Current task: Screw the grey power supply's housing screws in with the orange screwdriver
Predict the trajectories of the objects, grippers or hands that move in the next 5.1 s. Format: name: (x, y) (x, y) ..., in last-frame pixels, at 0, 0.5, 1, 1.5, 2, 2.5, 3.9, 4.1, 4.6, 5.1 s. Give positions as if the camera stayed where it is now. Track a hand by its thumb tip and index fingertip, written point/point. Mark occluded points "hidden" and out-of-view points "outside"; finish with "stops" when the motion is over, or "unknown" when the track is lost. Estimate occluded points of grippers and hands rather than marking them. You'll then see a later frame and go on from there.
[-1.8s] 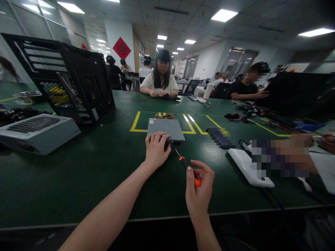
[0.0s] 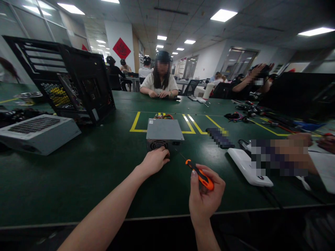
orange and black screwdriver: (194, 167) (187, 161) (186, 161) (187, 161) (191, 165) (192, 172) (196, 165) (196, 165) (193, 169) (189, 169)
grey power supply with coloured wires: (164, 133) (164, 133) (164, 133) (164, 133) (164, 133) (164, 133) (164, 133) (165, 133) (156, 134) (158, 134)
small screw: hidden hidden hidden hidden (173, 146) (172, 148) (182, 146) (183, 145) (176, 145) (172, 143)
left hand: (169, 160)/(169, 158) (169, 158)/(170, 158) (171, 154)/(174, 148) (173, 152)/(174, 146) (172, 150)/(173, 146) (171, 149)/(172, 145) (168, 145)/(171, 136) (165, 142)/(170, 136) (157, 142)/(161, 135) (165, 137)/(174, 143)
right hand: (193, 173)/(203, 170) (187, 171)/(190, 164) (187, 171)/(189, 164) (188, 171)/(192, 164) (193, 177)/(199, 172) (194, 181)/(200, 178) (198, 176)/(198, 169) (197, 176)/(197, 169) (197, 183)/(198, 177) (198, 184)/(197, 181)

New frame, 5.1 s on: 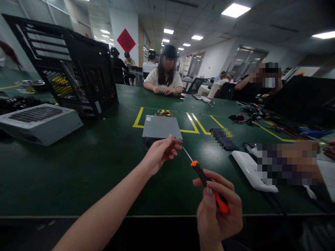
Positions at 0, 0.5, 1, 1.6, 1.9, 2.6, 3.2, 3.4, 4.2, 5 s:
orange and black screwdriver: (199, 171) (194, 173) (183, 174) (176, 163) (181, 166) (187, 171) (177, 171) (178, 171) (175, 172) (183, 173)
small screw: (180, 142) (174, 141) (173, 147) (180, 140) (183, 137) (186, 139) (169, 141) (169, 139) (167, 140) (180, 142)
left hand: (172, 136)/(181, 142) (173, 137)/(174, 143) (176, 138)/(179, 142) (163, 161)/(163, 162) (166, 202)/(165, 195) (178, 147)/(175, 147) (169, 138)/(170, 137) (169, 137)/(170, 133) stops
right hand: (208, 188)/(208, 185) (198, 192)/(201, 179) (189, 184)/(186, 173) (176, 167)/(176, 162) (181, 173)/(182, 166) (188, 175)/(187, 170) (179, 174)/(176, 171) (179, 174)/(176, 171) (177, 174)/(172, 172) (186, 175)/(180, 174)

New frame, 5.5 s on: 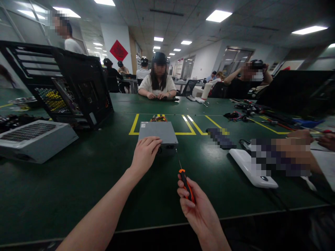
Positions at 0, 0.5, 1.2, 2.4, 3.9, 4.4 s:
orange and black screwdriver: (183, 176) (181, 174) (190, 169) (175, 172) (178, 164) (176, 164)
grey power supply with coloured wires: (158, 137) (158, 137) (157, 135) (151, 135) stops
left hand: (159, 145)/(163, 142) (159, 145)/(163, 142) (156, 146)/(162, 142) (149, 146)/(155, 142) stops
right hand: (185, 179)/(182, 177) (185, 176)/(181, 174) (191, 175)/(191, 170) (170, 183)/(170, 172) (178, 179)/(174, 173) (179, 180)/(174, 174)

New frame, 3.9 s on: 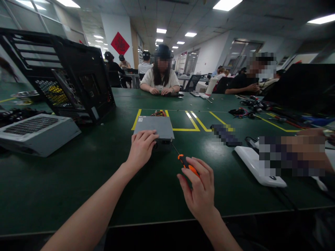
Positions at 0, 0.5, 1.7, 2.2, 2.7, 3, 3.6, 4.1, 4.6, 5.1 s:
orange and black screwdriver: (184, 160) (182, 160) (180, 161) (180, 161) (181, 164) (181, 164) (180, 166) stops
left hand: (153, 142)/(159, 137) (154, 142)/(159, 138) (157, 146)/(159, 137) (157, 147)/(159, 137) (157, 147)/(159, 138) (159, 147)/(159, 137) (164, 146)/(159, 135) (165, 146)/(159, 136) (165, 145)/(159, 136) (168, 143)/(159, 135)
right hand: (184, 176)/(180, 169) (185, 177)/(180, 171) (184, 176)/(179, 171) (180, 176)/(178, 171) (182, 177)/(183, 169) (182, 178)/(180, 173) (178, 180)/(177, 175) (174, 179)/(178, 166) (181, 176)/(180, 164) (182, 177)/(179, 166)

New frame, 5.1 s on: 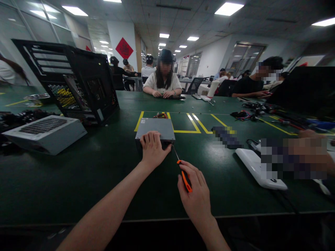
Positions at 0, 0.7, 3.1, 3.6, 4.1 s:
orange and black screwdriver: (181, 167) (177, 170) (105, 152) (75, 185) (106, 160)
grey power supply with coloured wires: (155, 132) (155, 133) (94, 167) (100, 155) (106, 158)
left hand: (169, 144)/(161, 136) (168, 145)/(161, 137) (94, 190)/(104, 169) unknown
right hand: (182, 176)/(179, 166) (179, 179)/(176, 169) (115, 164)/(116, 156) (105, 177)/(100, 173) (124, 164)/(120, 158)

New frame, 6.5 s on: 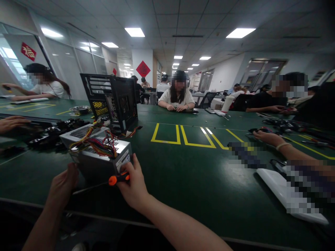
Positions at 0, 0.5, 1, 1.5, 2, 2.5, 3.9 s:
orange and black screwdriver: (113, 181) (108, 185) (163, 140) (192, 132) (205, 129) (207, 136) (208, 141)
grey power supply with coloured wires: (100, 160) (99, 161) (138, 147) (172, 141) (183, 139) (182, 144) (184, 143)
right hand: (115, 181)/(119, 172) (118, 186)/(118, 175) (157, 145)/(158, 138) (186, 136)/(185, 136) (198, 132)/(196, 133) (202, 139)/(202, 139) (203, 146)/(204, 147)

